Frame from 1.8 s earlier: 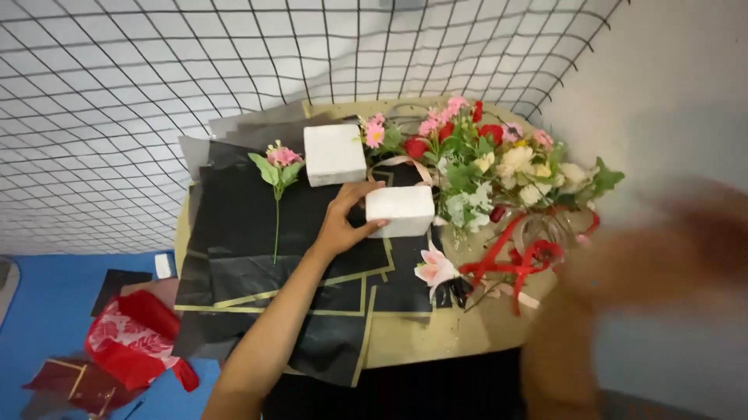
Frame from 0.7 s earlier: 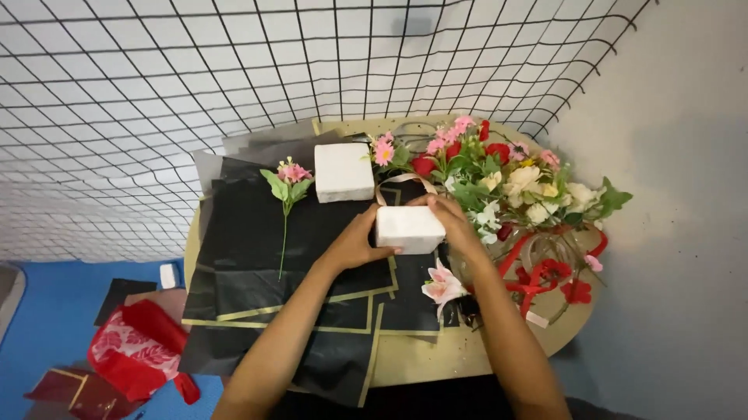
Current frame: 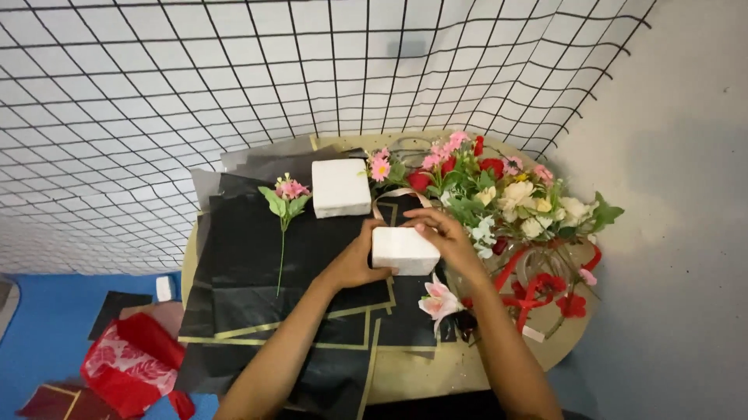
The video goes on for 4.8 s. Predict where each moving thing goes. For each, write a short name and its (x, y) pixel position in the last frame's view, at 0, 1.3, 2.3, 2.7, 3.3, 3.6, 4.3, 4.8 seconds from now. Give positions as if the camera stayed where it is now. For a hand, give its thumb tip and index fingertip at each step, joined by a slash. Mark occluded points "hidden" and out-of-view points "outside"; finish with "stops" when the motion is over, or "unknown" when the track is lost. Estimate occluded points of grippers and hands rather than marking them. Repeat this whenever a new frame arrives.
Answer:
pink daisy sprig with fern leaf: (382, 169) (420, 215) (421, 221) (425, 227) (416, 246) (415, 222) (408, 207) (405, 222)
left hand: (397, 271)/(386, 230) (335, 193)/(333, 189) (398, 203)/(394, 205) (409, 192)/(393, 172) (408, 232)/(410, 232) (403, 214)/(410, 208) (404, 217)/(400, 176) (402, 227)/(404, 183)
right hand: (421, 224)/(409, 215) (426, 204)/(427, 202) (416, 219)/(429, 211) (430, 213)/(431, 210) (411, 231)/(416, 217) (458, 189)/(449, 184) (413, 204)/(422, 198) (414, 208)/(411, 202)

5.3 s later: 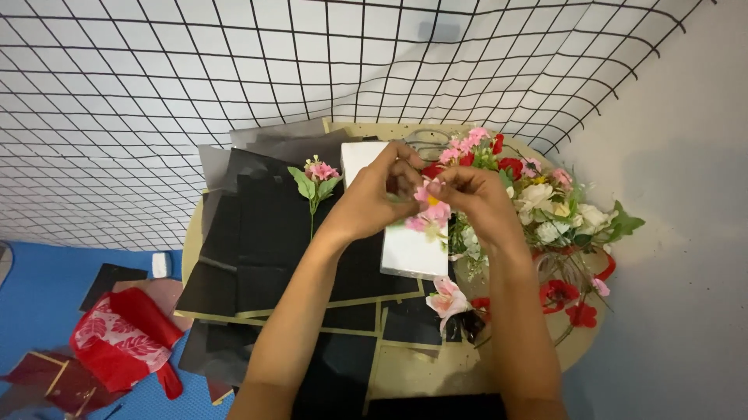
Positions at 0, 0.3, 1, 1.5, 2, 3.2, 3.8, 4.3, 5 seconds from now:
left hand: (422, 210)/(425, 169) (421, 199)/(420, 162) (421, 192)/(417, 159) (433, 208)/(431, 169) (426, 193)/(418, 167) (427, 205)/(421, 165) (426, 210)/(417, 179) (432, 200)/(432, 187) (430, 189)/(431, 187)
right hand: (423, 188)/(429, 190) (420, 184)/(429, 185) (426, 201)/(428, 193) (428, 203)/(435, 193) (432, 200)/(435, 171) (433, 212)/(447, 169) (436, 193)/(441, 190) (429, 192)/(439, 187) (455, 173)/(443, 181)

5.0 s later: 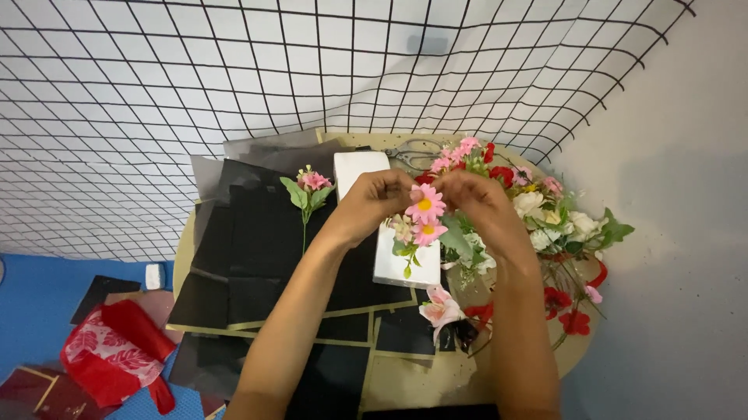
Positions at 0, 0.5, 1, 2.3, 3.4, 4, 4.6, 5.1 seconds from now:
left hand: (420, 197)/(422, 196) (420, 209)/(424, 198) (422, 210)/(422, 197) (418, 201)/(419, 194) (416, 197)/(417, 192) (427, 193)/(428, 192) (429, 203)/(431, 201) (434, 224)/(429, 201)
right hand: (445, 182)/(434, 190) (426, 202)/(432, 198) (431, 193)/(430, 195) (424, 209)/(428, 216) (428, 216)/(434, 223) (432, 221)/(435, 217) (449, 241)/(446, 221) (435, 204)/(442, 225)

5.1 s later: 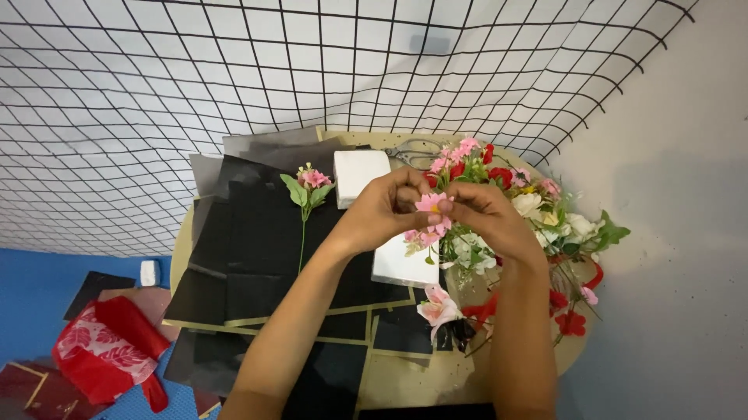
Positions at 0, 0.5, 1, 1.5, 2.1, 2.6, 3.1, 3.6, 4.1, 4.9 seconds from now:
left hand: (435, 221)/(431, 198) (438, 234)/(425, 199) (435, 231)/(425, 193) (424, 208)/(422, 195) (432, 205)/(423, 169) (434, 198)/(410, 169) (431, 194)/(409, 171) (441, 209)/(423, 178) (430, 193)/(411, 172) (431, 187)/(411, 172)
right hand: (437, 202)/(444, 222) (443, 201)/(440, 217) (456, 191)/(450, 218) (422, 230)/(421, 222) (419, 233)/(429, 232) (431, 227)/(442, 233) (448, 205)/(448, 223) (425, 232)/(438, 236) (440, 224)/(440, 218) (429, 220)/(447, 225)

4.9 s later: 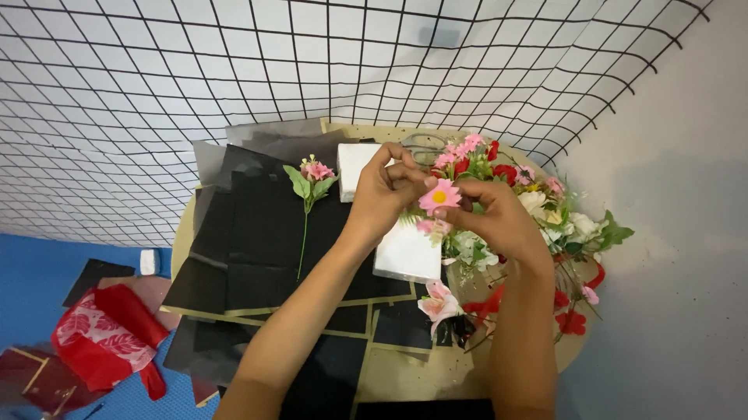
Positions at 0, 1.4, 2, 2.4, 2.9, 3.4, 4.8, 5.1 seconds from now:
pink daisy sprig with fern leaf: (436, 208) (440, 233) (427, 216) (433, 199) (435, 176) (431, 185) (436, 181) (438, 183)
left hand: (435, 182)/(415, 166) (441, 199)/(441, 196) (418, 173)/(419, 176) (431, 179)/(412, 162) (432, 199)/(424, 182) (422, 191)/(429, 181) (433, 178)/(431, 164) (433, 180)/(431, 166)
right hand: (432, 216)/(451, 222) (445, 229)/(454, 228) (445, 227)/(442, 199) (428, 206)/(438, 197) (438, 181)/(437, 183) (440, 191)/(440, 188) (443, 176)/(442, 190) (425, 184)/(438, 189)

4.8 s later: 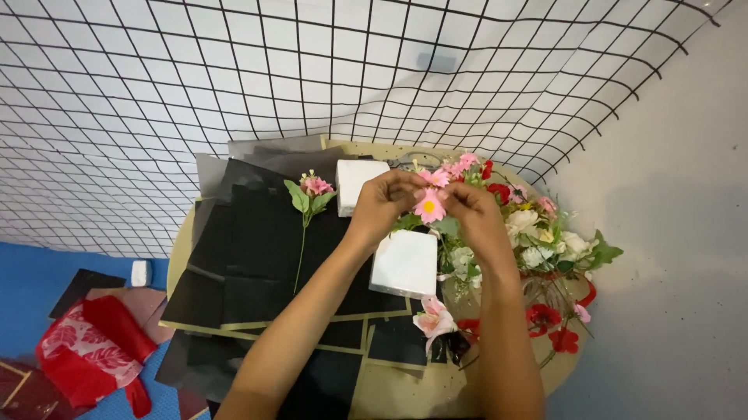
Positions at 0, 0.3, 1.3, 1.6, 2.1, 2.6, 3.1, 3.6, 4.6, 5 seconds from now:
right hand: (436, 195)/(435, 208) (419, 203)/(432, 208) (441, 188)/(432, 198) (425, 216)/(431, 190) (422, 229)/(429, 191) (428, 213)/(434, 189) (432, 215)/(431, 194) (437, 212)/(435, 193) (441, 196)/(448, 183) (436, 198)/(440, 181)

